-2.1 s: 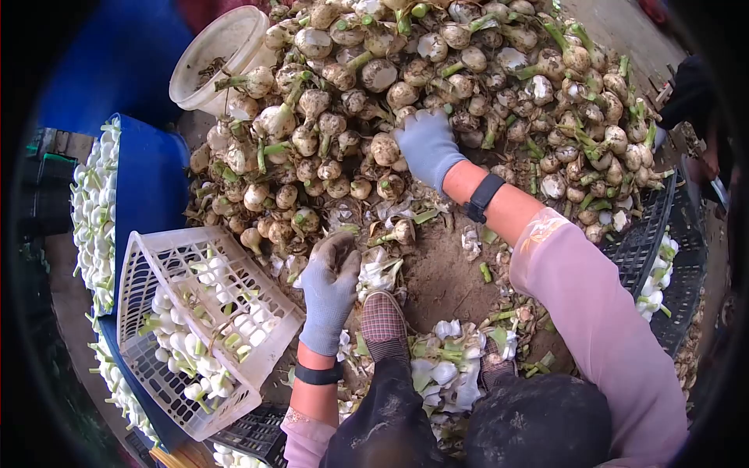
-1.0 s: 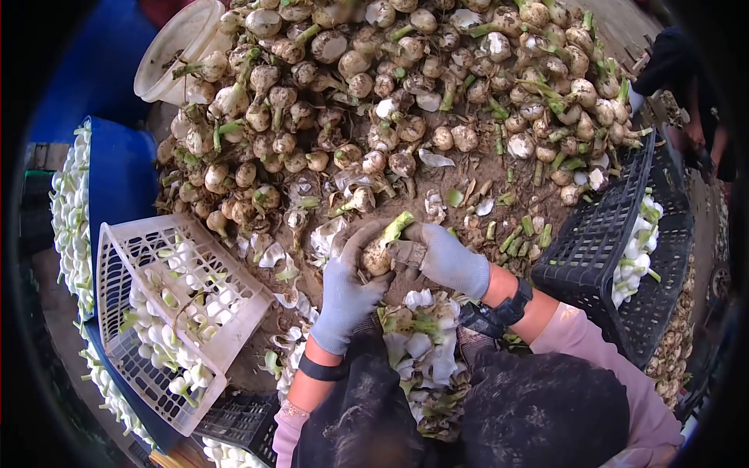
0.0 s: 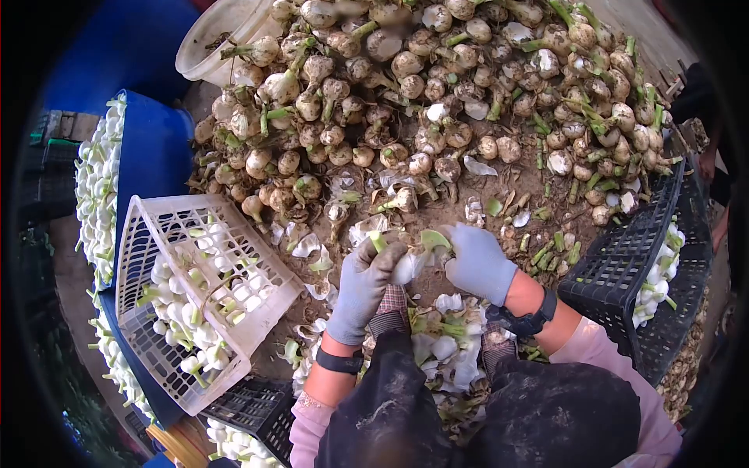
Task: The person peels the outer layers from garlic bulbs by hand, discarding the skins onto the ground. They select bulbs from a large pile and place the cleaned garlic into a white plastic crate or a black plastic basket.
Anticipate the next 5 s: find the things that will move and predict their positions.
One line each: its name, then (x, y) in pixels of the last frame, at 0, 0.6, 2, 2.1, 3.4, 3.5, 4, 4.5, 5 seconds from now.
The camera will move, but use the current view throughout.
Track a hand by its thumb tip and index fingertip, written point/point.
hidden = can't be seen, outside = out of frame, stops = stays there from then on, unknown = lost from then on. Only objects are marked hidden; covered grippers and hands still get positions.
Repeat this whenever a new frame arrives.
garlic bulb with green stalk: (399, 264) (390, 251) hidden hidden hidden hidden hidden hidden hidden
garlic bulb with long green stalk: (582, 36) (582, 36) (582, 36) (581, 29) (410, 261) (409, 261) (430, 269) (442, 274) (435, 261)
left hand: (400, 249)/(404, 246) (369, 249)/(370, 230) (148, 324)/(143, 297) (134, 334)/(126, 304) (432, 278)/(414, 238) (421, 264)/(418, 236) (429, 257)/(419, 230) (439, 270)/(437, 259) (444, 274)/(437, 261)
right hand: (443, 253)/(437, 242) (423, 208)/(422, 210) (560, 71)/(564, 46) (577, 42)/(585, 21) (436, 251)/(439, 276) (439, 252)/(446, 260) (448, 274)/(443, 265) (501, 260)/(501, 245) (466, 259)/(466, 248)

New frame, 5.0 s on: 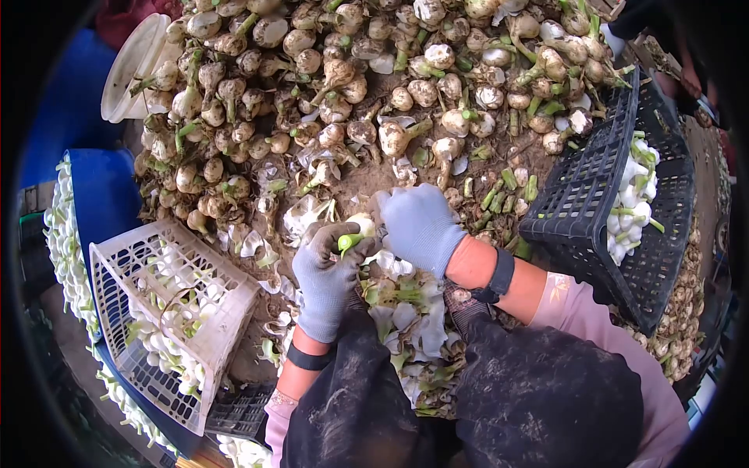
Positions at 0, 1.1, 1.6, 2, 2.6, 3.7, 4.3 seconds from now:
garlic bulb with long green stalk: (362, 229) (96, 370) hidden hidden hidden hidden hidden
garlic bulb with thick stalk: (393, 138) (389, 135) (349, 223) (343, 219) (351, 229) hidden hidden
garlic bulb with thin stalk: hidden hidden hidden hidden hidden (457, 4) (340, 243)
left hand: (362, 241)/(349, 229) (146, 346)/(142, 299) (372, 242)/(349, 196) (353, 234)/(330, 186) (358, 230)/(345, 205) (273, 207)/(275, 177) (355, 259)/(332, 220)
right hand: (390, 220)/(387, 208) (408, 161)/(403, 131) (372, 213)/(367, 198) (380, 219)/(393, 218) (374, 250)/(362, 244) (455, 16)/(452, 7) (348, 226)/(358, 243)

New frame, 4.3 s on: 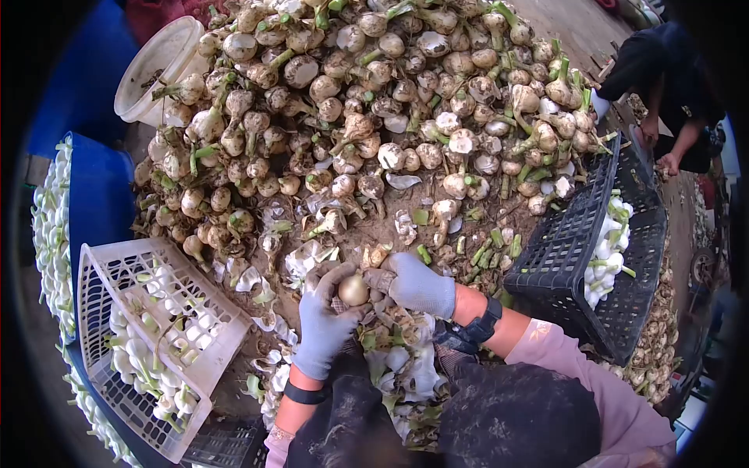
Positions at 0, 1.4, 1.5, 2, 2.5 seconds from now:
garlic bulb with thin stalk: (352, 289) (302, 301) (281, 284) hidden hidden
muddy garlic bulb: (367, 145) (367, 145) (367, 145) (363, 159) (339, 281)
left hand: (364, 305)/(347, 268) (269, 287)/(290, 273) (246, 292)/(262, 273) (152, 377)/(160, 297) (360, 296)/(327, 257)
right hand: (363, 274)/(368, 290) (406, 290)/(401, 282) (417, 305)/(415, 301) (379, 182)/(352, 178) (346, 270)/(353, 271)

